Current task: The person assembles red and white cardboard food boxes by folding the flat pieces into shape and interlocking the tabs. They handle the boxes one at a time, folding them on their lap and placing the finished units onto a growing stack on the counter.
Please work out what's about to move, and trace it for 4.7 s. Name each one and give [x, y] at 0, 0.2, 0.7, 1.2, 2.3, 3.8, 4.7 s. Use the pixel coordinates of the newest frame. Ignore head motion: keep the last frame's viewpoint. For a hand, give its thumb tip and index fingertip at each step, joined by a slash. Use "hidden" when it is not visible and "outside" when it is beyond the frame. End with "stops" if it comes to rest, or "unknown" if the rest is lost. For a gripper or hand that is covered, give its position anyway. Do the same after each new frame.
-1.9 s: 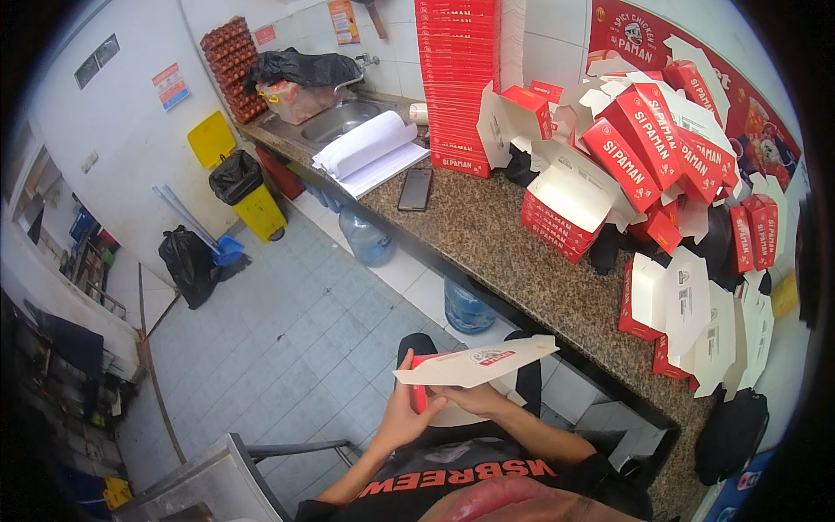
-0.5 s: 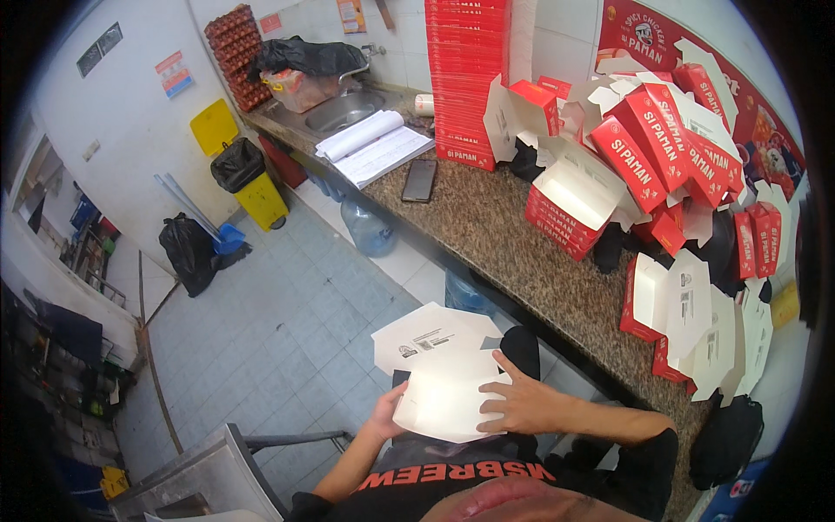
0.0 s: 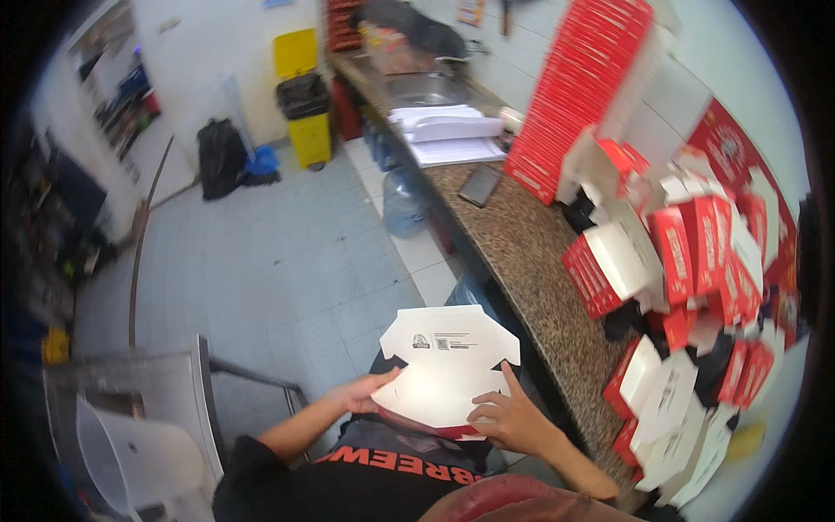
red and white cardboard food box: [447, 372] [451, 377] [451, 396] [429, 398] [419, 414] [431, 385] [467, 384]
left hand: [395, 364]/[415, 382] [408, 368]/[411, 372] [408, 433]/[414, 431] [412, 426]/[427, 427] [415, 426]/[420, 433] [421, 402]/[420, 398] [446, 392]/[439, 357]
right hand: [490, 433]/[480, 429] [490, 426]/[476, 425] [460, 431]/[457, 422] [465, 399]/[469, 389] [426, 405]/[429, 405] [451, 392]/[457, 381] [454, 386]/[460, 390]

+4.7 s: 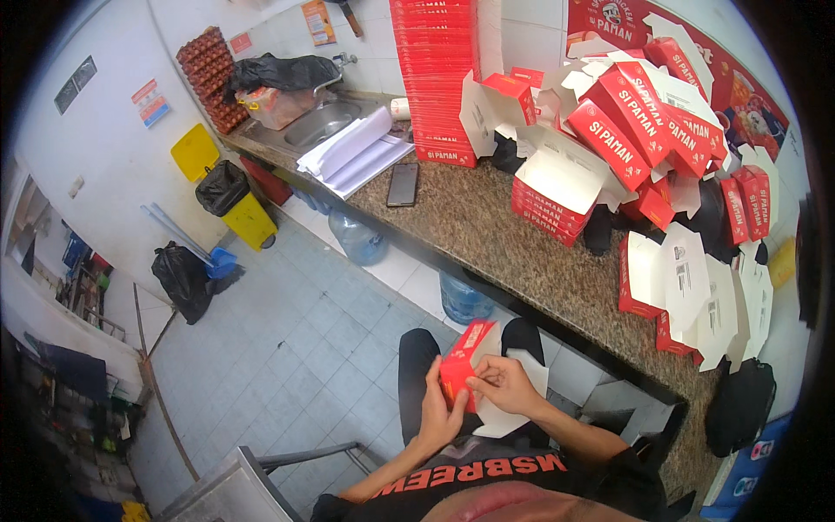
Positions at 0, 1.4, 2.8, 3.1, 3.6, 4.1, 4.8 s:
red and white cardboard food box: [480, 372] [437, 411] [444, 407] [460, 322] [581, 40] [539, 64] [539, 64]
left hand: [465, 389]/[442, 361] [405, 406]/[406, 388] [398, 403]/[403, 392] [373, 389]/[399, 379] [451, 399]/[435, 377] [438, 401]/[425, 377] unknown
right hand: [470, 380]/[476, 380] [491, 391]/[486, 389] [475, 377]/[466, 373] [514, 315]/[507, 305] [616, 34]/[622, 23] [762, 266]/[767, 267] [739, 301]/[743, 296]

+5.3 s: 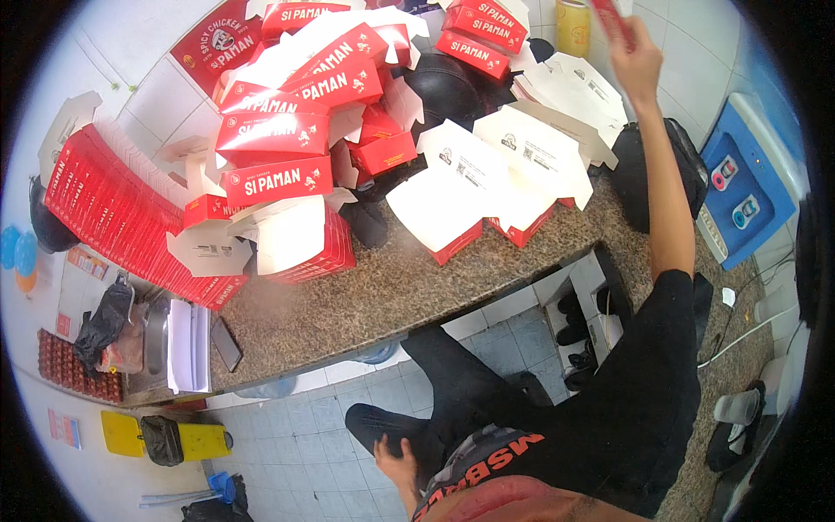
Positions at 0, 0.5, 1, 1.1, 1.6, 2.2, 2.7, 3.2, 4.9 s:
red and white cardboard food box: [611, 21] [367, 437] [444, 450] [440, 449] [369, 433] [357, 411] [371, 417] [403, 440] [420, 460]
left hand: [407, 439]/[384, 433] [366, 477]/[360, 467] [428, 462]/[438, 459] [423, 460]/[435, 459] [337, 486]/[313, 478] [363, 468]/[327, 464] [370, 470]/[331, 466] [359, 467]/[352, 453] [434, 476]/[447, 472]
right hand: [612, 29]/[615, 28] [414, 455]/[403, 462] [428, 447]/[437, 437] [424, 435]/[437, 433] [380, 424]/[392, 423] [356, 458]/[341, 440] [361, 462]/[347, 448] [392, 477]/[369, 468] [418, 461]/[398, 455]

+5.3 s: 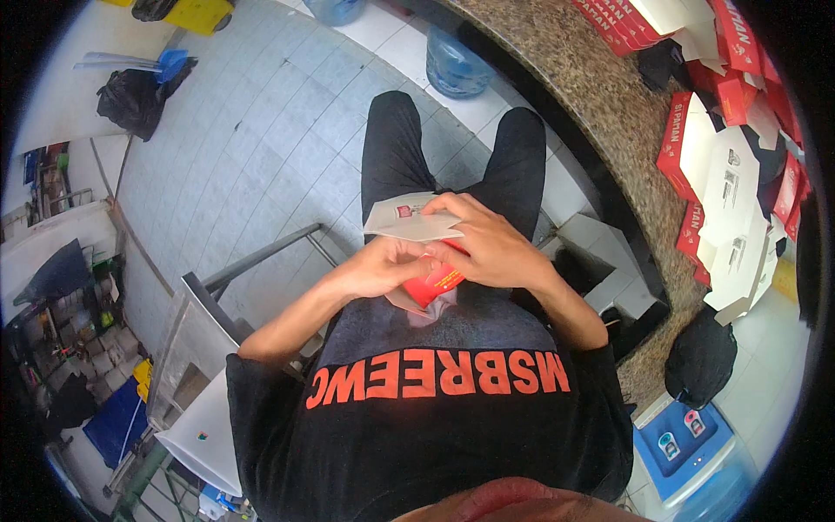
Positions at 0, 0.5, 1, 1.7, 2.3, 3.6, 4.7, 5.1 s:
red and white cardboard food box: [420, 254] [449, 188] [512, 176] [471, 118] hidden hidden hidden hidden
left hand: [432, 263]/[442, 269] [465, 254]/[462, 241] [483, 200]/[460, 146] [422, 144]/[403, 105] [410, 183]/[401, 156] [395, 177]/[387, 152] stops
right hand: [436, 248]/[435, 235] [505, 248]/[503, 225] [511, 173]/[499, 180] [445, 137]/[450, 106] unknown

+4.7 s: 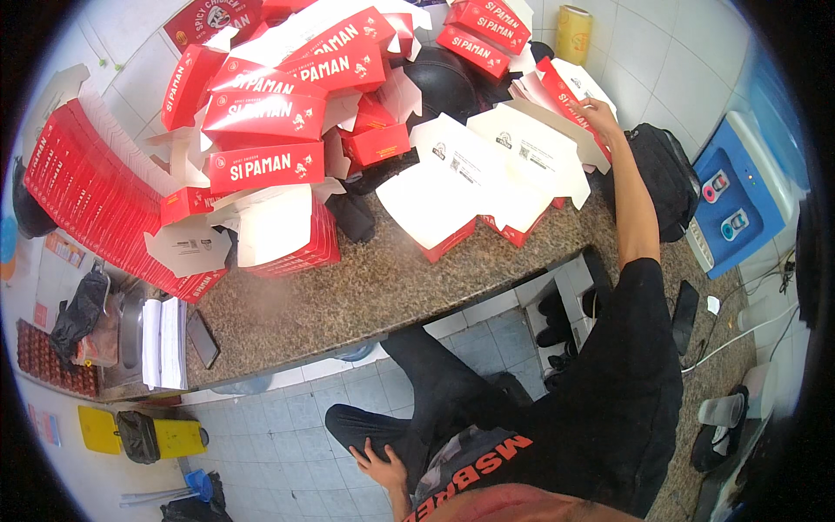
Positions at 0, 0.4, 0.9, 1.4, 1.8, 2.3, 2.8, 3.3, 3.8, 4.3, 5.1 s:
red and white cardboard food box: [574, 102] [627, 24] [294, 461] [395, 490] [402, 488] [318, 472] [330, 439] [366, 429] [383, 456] [349, 426] [374, 464]
left hand: [388, 447]/[367, 441] [386, 445]/[367, 439] [336, 472]/[311, 466] [432, 463]/[443, 461] [427, 454]/[443, 455] [340, 476]/[309, 471] [361, 466]/[325, 465] [379, 460]/[338, 464] [382, 458]/[357, 449] [354, 449]/[376, 429] [394, 490]/[398, 470]
right hand: [571, 101]/[575, 108] [622, 48]/[629, 44] [411, 393]/[402, 404] [420, 458]/[408, 450] [421, 439]/[434, 429] [348, 433]/[360, 434] [352, 451]/[337, 434] [390, 455]/[385, 447] [389, 455]/[379, 450] [422, 408]/[395, 411] [408, 465]/[397, 454]

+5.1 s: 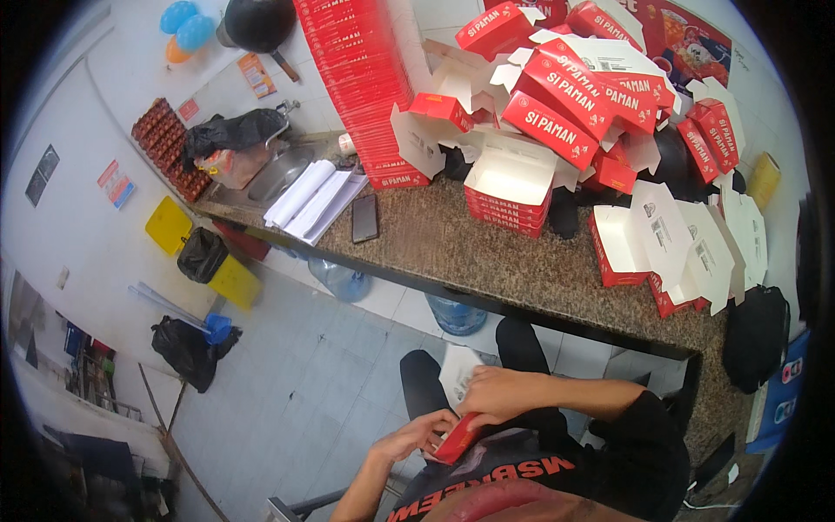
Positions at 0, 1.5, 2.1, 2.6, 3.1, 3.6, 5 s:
red and white cardboard food box: [457, 407] [467, 421] [459, 379] [456, 374] [479, 368] [472, 365] [480, 38]
left hand: [443, 442]/[458, 429] [472, 436]/[481, 440] [439, 420]/[448, 413] [477, 434]/[473, 420] [464, 386]/[435, 361] [459, 385]/[429, 358] [435, 397]/[418, 381]
right hand: [474, 429]/[470, 415] [473, 418]/[470, 411] [477, 388]/[481, 387] [476, 425]/[472, 409] [472, 371]/[471, 372] [469, 368]/[466, 361] [699, 199]/[702, 183]

